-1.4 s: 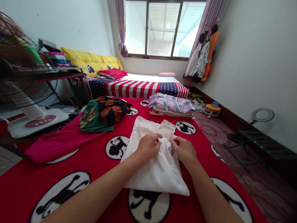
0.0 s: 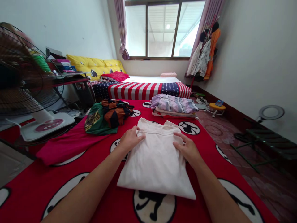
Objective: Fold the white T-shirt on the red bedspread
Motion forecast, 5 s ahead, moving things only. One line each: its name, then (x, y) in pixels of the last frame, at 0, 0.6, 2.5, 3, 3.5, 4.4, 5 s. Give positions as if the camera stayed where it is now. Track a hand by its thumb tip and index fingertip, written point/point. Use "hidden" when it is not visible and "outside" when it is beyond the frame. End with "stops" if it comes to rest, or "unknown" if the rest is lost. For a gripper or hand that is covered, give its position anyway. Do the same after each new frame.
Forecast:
white Popeye T-shirt: (156, 157) (158, 150) hidden (165, 147) (160, 148) (159, 149) (162, 148)
left hand: (143, 136)/(139, 130) (142, 125)/(145, 121) (115, 122)/(121, 121) (108, 123)/(117, 122) (129, 150)/(127, 149) (121, 151)/(127, 140) (164, 140)/(164, 132)
right hand: (174, 142)/(174, 133) (174, 130)/(174, 124) unknown

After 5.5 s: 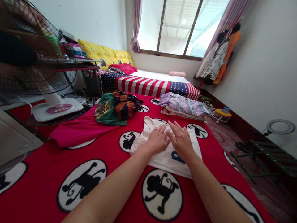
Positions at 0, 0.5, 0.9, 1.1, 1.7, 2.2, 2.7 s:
left hand: (171, 139)/(170, 130) (151, 126)/(151, 128) (153, 129)/(151, 130) (147, 126)/(145, 128) (150, 130)/(147, 127) (158, 126)/(156, 123) unknown
right hand: (171, 132)/(170, 124) (176, 136)/(177, 131) stops

